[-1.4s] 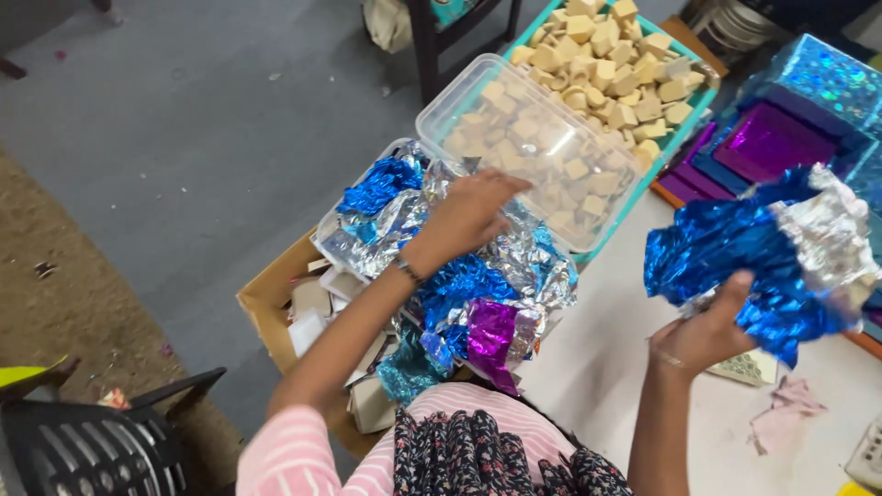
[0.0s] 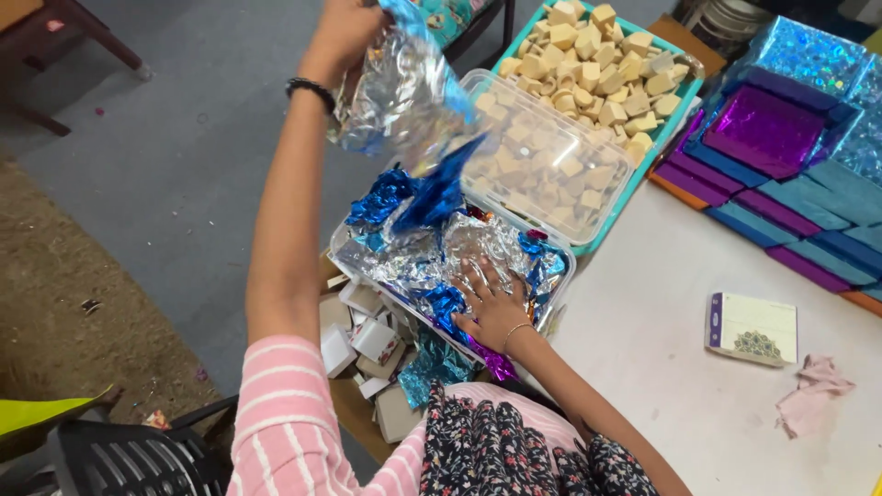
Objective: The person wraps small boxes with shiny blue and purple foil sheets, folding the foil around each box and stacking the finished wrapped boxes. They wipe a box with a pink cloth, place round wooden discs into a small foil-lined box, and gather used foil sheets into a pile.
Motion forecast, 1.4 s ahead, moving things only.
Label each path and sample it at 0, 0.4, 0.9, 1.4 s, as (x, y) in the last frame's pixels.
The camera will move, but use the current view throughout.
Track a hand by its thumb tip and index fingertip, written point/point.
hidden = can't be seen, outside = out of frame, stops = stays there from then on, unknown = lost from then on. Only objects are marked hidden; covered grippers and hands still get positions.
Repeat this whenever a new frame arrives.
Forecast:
crumpled blue and silver foil bunch: (462, 262) (455, 247) (397, 233) (397, 233)
silver and light blue holographic foil sheet: (400, 90) (401, 114) (352, 326) (395, 438)
small dark blue foil piece: (438, 190) (499, 45) (496, 182) (452, 225)
left hand: (390, 16)/(398, 11) (351, 58)/(371, 42) (308, 290)/(336, 266) (370, 413)/(378, 404)
right hand: (455, 317)/(455, 279) (456, 299)/(460, 257) (506, 192)/(512, 179) (473, 248)/(469, 243)

